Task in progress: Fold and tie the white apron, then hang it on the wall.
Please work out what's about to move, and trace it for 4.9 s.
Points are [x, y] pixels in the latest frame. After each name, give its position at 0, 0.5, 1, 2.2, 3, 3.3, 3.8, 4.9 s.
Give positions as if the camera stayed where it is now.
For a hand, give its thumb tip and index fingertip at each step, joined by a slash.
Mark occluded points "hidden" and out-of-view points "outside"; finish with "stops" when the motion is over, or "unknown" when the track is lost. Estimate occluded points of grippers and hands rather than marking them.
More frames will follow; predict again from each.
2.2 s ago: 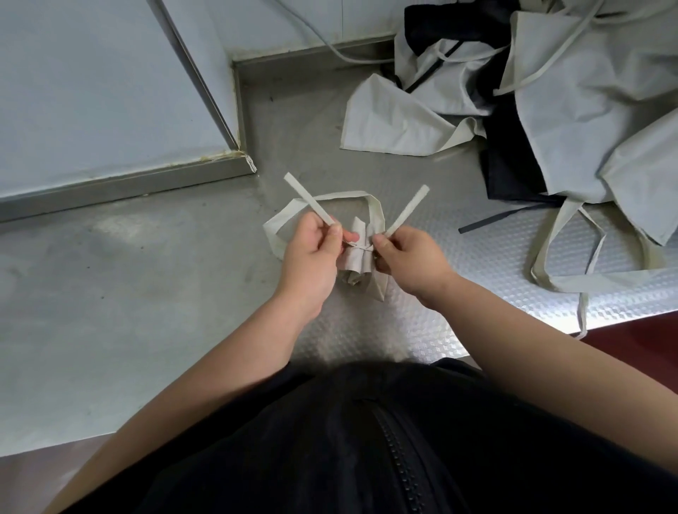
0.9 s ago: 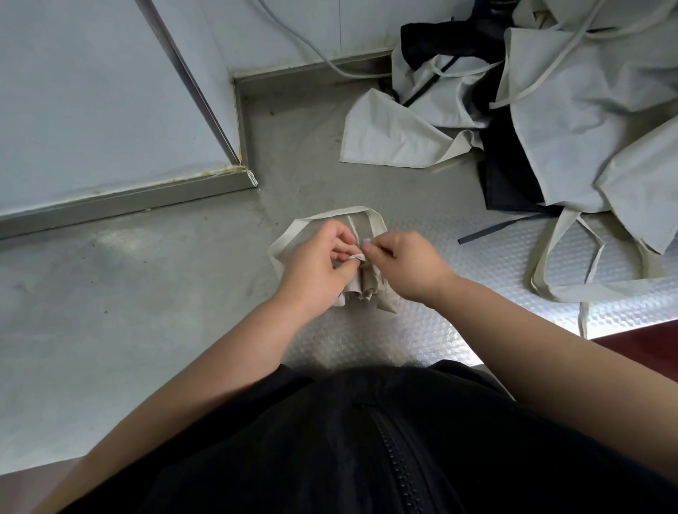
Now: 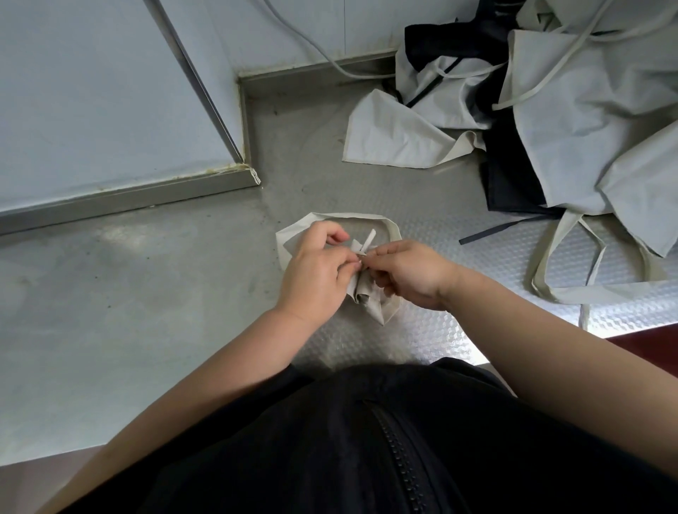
bundled white apron: [364, 282] [352, 269] [354, 251] [191, 305] outside hidden hidden hidden
left hand: [354, 261]/[352, 263] [305, 272]/[313, 270] [359, 258]/[342, 257] [105, 232]/[102, 230] unknown
right hand: [361, 263]/[365, 274] [386, 250]/[401, 268] [385, 260]/[375, 249] [232, 153]/[228, 178] unknown

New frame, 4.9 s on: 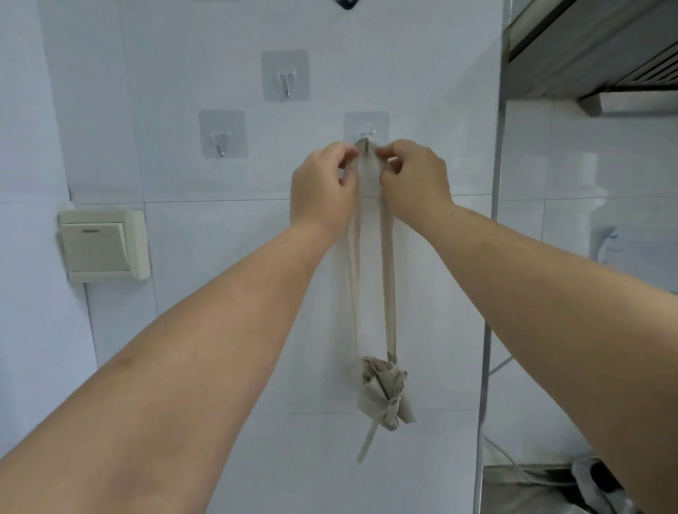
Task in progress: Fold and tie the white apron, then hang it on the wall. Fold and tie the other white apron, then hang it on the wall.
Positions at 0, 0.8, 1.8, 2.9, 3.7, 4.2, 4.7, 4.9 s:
bundled white apron: [383, 390] [376, 405] stops
white apron with utensil print: [595, 485] [595, 485] [595, 485] outside outside outside outside outside
left hand: [351, 162]/[355, 156] [397, 254]/[408, 236] outside outside outside outside outside outside
right hand: [392, 164]/[377, 150] [427, 252]/[417, 254] outside outside outside outside outside outside

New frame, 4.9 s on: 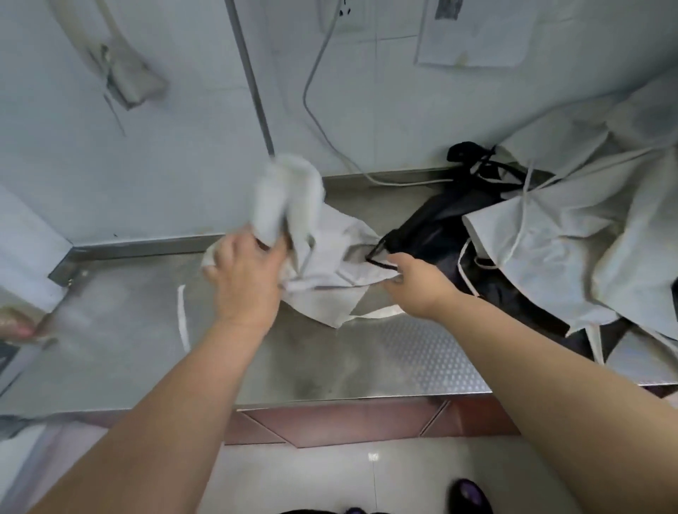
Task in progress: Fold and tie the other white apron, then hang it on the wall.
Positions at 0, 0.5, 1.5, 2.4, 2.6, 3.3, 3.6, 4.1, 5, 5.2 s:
white apron with utensil print: [312, 249] [313, 265] [363, 262] [308, 290] [329, 303] [387, 371] [370, 364] [375, 356] [428, 320] [435, 308]
black apron: [445, 233] [445, 233] [499, 213] [478, 232] stops
left hand: [273, 287]/[282, 246] [382, 273]/[356, 237] [403, 271]/[376, 230] [286, 260]/[308, 265] [334, 307]/[343, 302] [307, 373]/[310, 339] [275, 344]/[285, 305] [283, 340]/[286, 314] [411, 263]/[403, 257] [432, 232]/[429, 241]
right hand: [385, 277]/[386, 253] [425, 256]/[426, 218] [488, 225]/[492, 217] [288, 256]/[321, 231] [318, 262]/[352, 249] [462, 342]/[510, 334] [432, 345]/[464, 310] [384, 315]/[411, 290] [451, 252]/[459, 251] [439, 238]/[434, 241]

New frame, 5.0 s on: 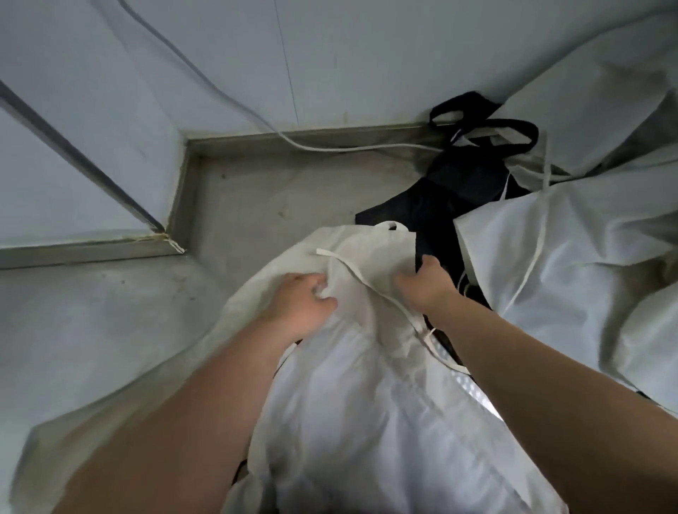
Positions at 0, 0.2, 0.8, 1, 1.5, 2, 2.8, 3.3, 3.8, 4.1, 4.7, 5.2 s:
white apron with utensil print: [355, 376] [359, 375] outside outside outside outside outside outside outside hidden outside [203, 371]
left hand: [334, 296]/[328, 280] [361, 262]/[359, 268] [201, 448]/[220, 443] outside unknown
right hand: [395, 274]/[410, 266] [374, 265]/[367, 267] [252, 452]/[304, 349] outside/[140, 476] outside unknown

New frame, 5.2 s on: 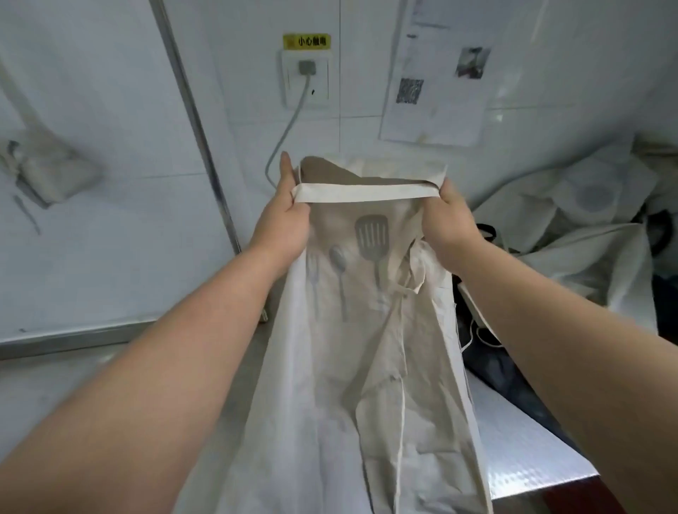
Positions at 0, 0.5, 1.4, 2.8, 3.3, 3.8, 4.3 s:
white apron with utensil print: [355, 355] [353, 308] [358, 351] [384, 352] [377, 358] [377, 368] [371, 388]
left hand: [304, 188]/[283, 149] [315, 173]/[292, 149] [369, 345]/[352, 313] [363, 297]/[359, 312] [382, 331]/[373, 325] [388, 385]/[376, 361] [290, 477]/[254, 472]
right hand: [428, 193]/[411, 173] [393, 174]/[389, 164] [426, 304]/[424, 314] [448, 331]/[429, 317] [436, 346]/[431, 323] [451, 405]/[446, 396] [360, 475]/[362, 435]

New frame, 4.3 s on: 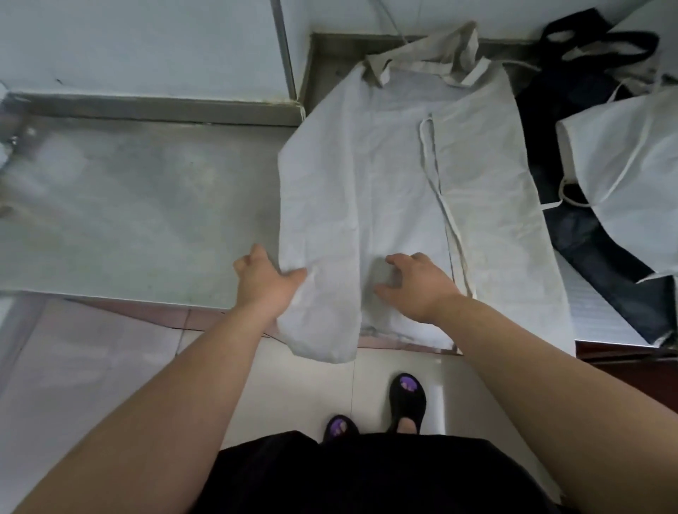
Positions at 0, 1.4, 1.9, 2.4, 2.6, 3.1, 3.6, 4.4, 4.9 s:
white apron with utensil print: [408, 207] [436, 209] [441, 208] [436, 204] [439, 206] [438, 207] [436, 206] [430, 209] [420, 195]
left hand: [306, 268]/[273, 257] [379, 278]/[364, 229] [417, 317]/[399, 243] [335, 289]/[328, 279] [322, 306]/[322, 319] [359, 357]/[353, 360] [343, 299]/[339, 320] [351, 164]/[355, 158] [361, 118]/[357, 98]
right hand: [375, 280]/[385, 253] [439, 255]/[442, 248] [419, 252]/[446, 239] [436, 259]/[434, 241] [390, 294]/[400, 260] [387, 294]/[398, 256] [385, 285]/[398, 255] [429, 157]/[438, 140] [404, 119]/[399, 111]

